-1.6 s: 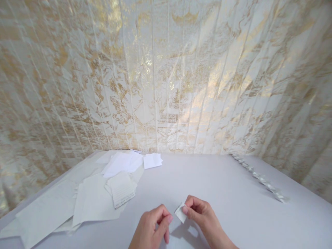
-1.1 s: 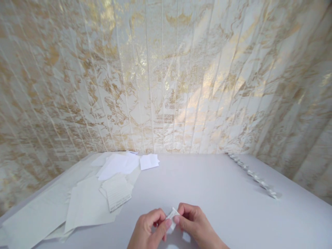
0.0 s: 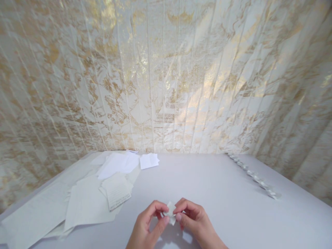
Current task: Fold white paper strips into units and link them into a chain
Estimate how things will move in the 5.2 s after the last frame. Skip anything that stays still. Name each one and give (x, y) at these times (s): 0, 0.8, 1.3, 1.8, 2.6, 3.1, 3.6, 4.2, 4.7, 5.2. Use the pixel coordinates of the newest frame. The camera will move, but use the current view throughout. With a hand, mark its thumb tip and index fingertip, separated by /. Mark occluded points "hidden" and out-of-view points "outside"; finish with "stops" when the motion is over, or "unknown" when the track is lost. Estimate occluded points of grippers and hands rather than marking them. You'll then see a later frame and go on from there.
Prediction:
small folded white paper unit: (171, 213) (172, 220) (172, 221) (170, 219) (179, 214) (170, 221) (171, 220) (171, 221) (172, 223) (170, 215)
left hand: (169, 215)/(167, 215) (168, 214)/(162, 220) (168, 216)/(164, 224) (165, 212)/(161, 210) (173, 218)/(174, 224) (168, 210)/(168, 220) (171, 214)/(170, 227) (172, 215)/(170, 232) (172, 214)/(171, 229) (171, 214)/(172, 220)
right hand: (176, 216)/(175, 217) (175, 213)/(176, 213) (173, 214)/(177, 215) (172, 215)/(177, 215) (179, 216)/(180, 221) (175, 225)/(169, 222) (171, 218)/(176, 222) (171, 220)/(174, 219) (172, 220)/(172, 214) (175, 211)/(173, 215)

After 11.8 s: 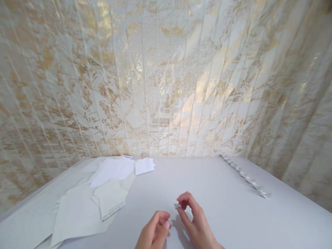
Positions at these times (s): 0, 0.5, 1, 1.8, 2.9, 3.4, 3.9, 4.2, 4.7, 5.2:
small folded white paper unit: (178, 207) (165, 223) (164, 233) (168, 223) (166, 227) (168, 225) (166, 224) (167, 231) (168, 231) (164, 218)
right hand: (179, 208)/(177, 207) (174, 229)/(164, 224) (166, 239)/(168, 242) (169, 225)/(173, 229) (168, 229)/(168, 224) (165, 226)/(173, 234) (171, 227)/(169, 225) (170, 229)/(167, 229) (170, 229)/(169, 234) (170, 219)/(171, 222)

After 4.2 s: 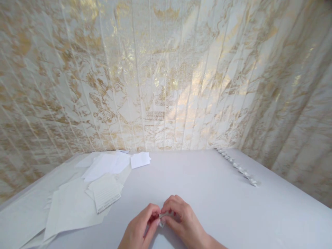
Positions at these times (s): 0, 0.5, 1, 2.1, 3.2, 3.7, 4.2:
small folded white paper unit: (162, 221) (163, 221) (159, 209) (159, 211) (161, 215) (160, 218) (162, 221)
left hand: (159, 218)/(160, 222) (160, 220)/(160, 228) (154, 204)/(153, 211) (159, 213)/(160, 217) (157, 224)/(158, 212) (156, 219)/(157, 213) (155, 216)/(159, 213)
right hand: (164, 219)/(162, 219) (165, 219)/(164, 224) (164, 209)/(165, 213) (166, 207)/(165, 208) (170, 219)/(163, 207) stops

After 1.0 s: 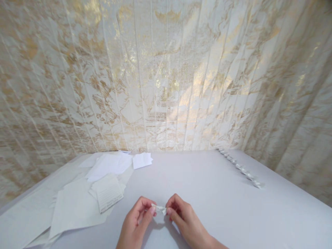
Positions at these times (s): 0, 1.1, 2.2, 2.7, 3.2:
small folded white paper unit: (160, 210) (161, 211) (163, 216) (162, 219) (163, 221)
left hand: (155, 205)/(155, 211) (161, 214)/(162, 218) (158, 224)/(159, 212) (158, 219)/(159, 213) (157, 217)/(161, 214)
right hand: (166, 210)/(167, 213) (168, 208)/(166, 208) (172, 220)/(164, 207) stops

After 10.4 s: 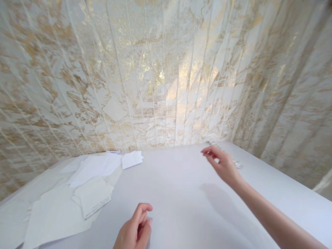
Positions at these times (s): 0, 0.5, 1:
right hand: (208, 157)/(203, 155) (159, 204)/(151, 201) (160, 207)/(151, 206)

